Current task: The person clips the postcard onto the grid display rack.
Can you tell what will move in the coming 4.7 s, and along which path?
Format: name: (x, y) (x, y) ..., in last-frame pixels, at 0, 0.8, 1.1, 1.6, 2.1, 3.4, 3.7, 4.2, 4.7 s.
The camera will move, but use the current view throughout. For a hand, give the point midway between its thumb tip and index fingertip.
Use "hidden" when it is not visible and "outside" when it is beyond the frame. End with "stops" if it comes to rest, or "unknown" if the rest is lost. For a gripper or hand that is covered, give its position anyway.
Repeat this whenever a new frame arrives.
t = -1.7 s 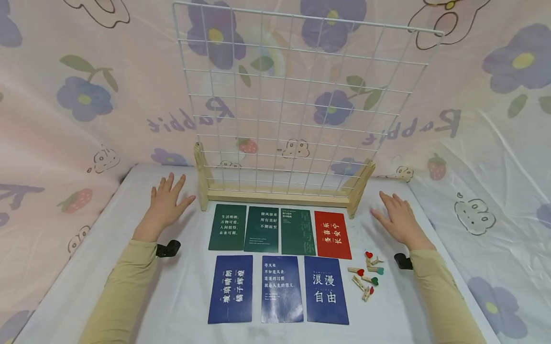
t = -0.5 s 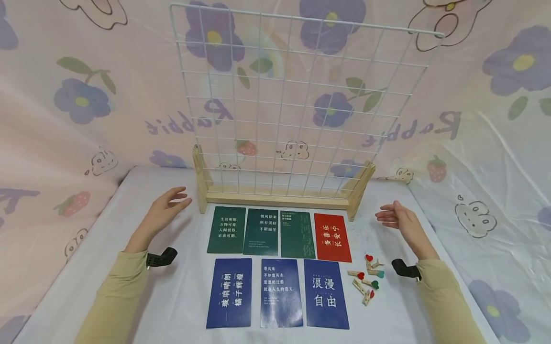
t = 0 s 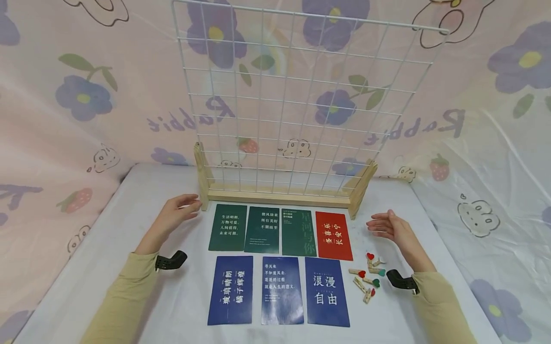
left hand: (200, 200) (207, 205) (210, 204) (213, 210) (214, 214) (216, 217) (214, 215) (214, 213) (211, 210)
right hand: (383, 214) (375, 223) (373, 225) (370, 228) (367, 230) (371, 229) (376, 230) (389, 234) (398, 242)

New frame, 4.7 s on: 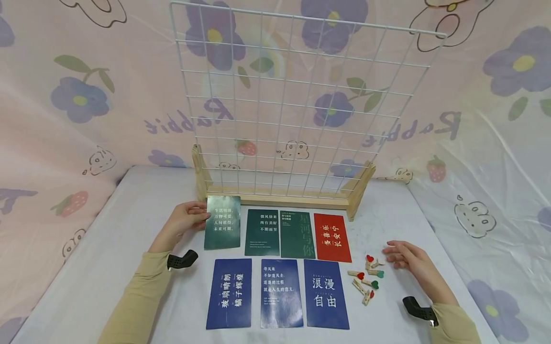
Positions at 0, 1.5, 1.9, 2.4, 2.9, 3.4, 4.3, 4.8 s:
wooden clip with white heart: (377, 264) (377, 264) (376, 262) (377, 262) (374, 260) (373, 255) (363, 227) (350, 216)
right hand: (396, 243) (385, 261) (382, 261) (382, 263) (382, 259) (381, 253) (370, 224) (355, 212)

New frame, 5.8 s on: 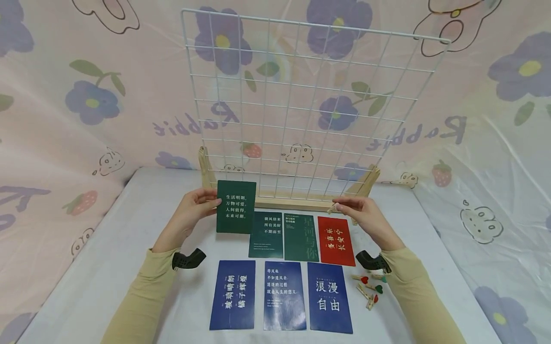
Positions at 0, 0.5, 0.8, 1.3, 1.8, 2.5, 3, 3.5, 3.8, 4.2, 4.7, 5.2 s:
dark green postcard with four centered lines of text: (236, 207) (237, 200) (238, 196) (241, 187) (239, 174) (235, 148) (232, 130) (229, 110) (227, 100) (226, 93) (225, 88) (225, 87)
wooden clip with white heart: (333, 207) (322, 200) (315, 194) (305, 186) (302, 167) (288, 138) (277, 117) (268, 93) (261, 74) (253, 60) (244, 49) (234, 46)
left hand: (220, 197) (221, 191) (221, 187) (224, 178) (222, 164) (217, 138) (214, 118) (209, 99) (208, 87) (205, 79) (205, 74) (205, 71)
right hand: (338, 205) (328, 196) (322, 193) (309, 183) (306, 162) (293, 132) (282, 109) (272, 84) (265, 65) (258, 49) (249, 37) (239, 33)

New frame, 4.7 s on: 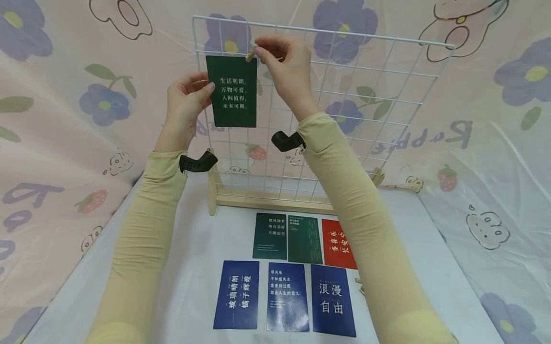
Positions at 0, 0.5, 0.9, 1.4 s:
wooden clip with white heart: (251, 54) (243, 51) stops
right hand: (257, 42) (248, 39) (245, 38) (242, 39)

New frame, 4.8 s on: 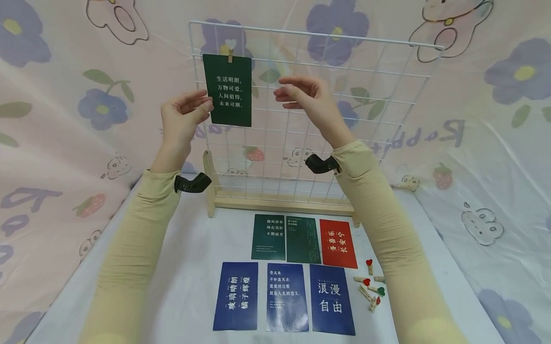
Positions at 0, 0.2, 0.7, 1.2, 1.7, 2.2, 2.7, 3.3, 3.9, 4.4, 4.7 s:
left hand: (210, 96) (218, 105) (231, 135) (239, 162) (244, 181) (251, 200) (253, 210) (255, 214) (258, 217) stops
right hand: (283, 83) (296, 98) (325, 136) (355, 169) (373, 190) (378, 209) (374, 226) (371, 233) (370, 235) stops

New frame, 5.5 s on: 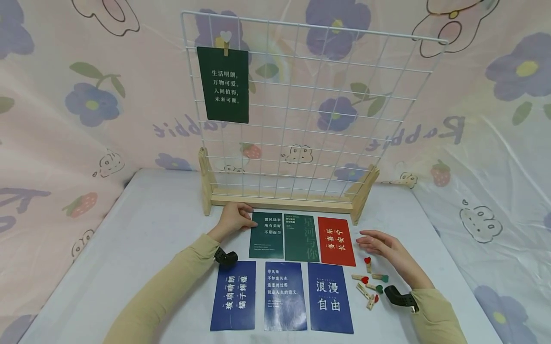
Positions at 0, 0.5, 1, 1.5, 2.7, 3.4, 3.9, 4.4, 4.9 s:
teal green postcard with three lines of text: (267, 235) (267, 236) (267, 234) (265, 229) (259, 220) stops
left hand: (256, 220) (256, 220) (257, 220) (255, 215) (248, 206) stops
right hand: (367, 236) (367, 237) (370, 238) (372, 239) (377, 248) (374, 252) (370, 260) stops

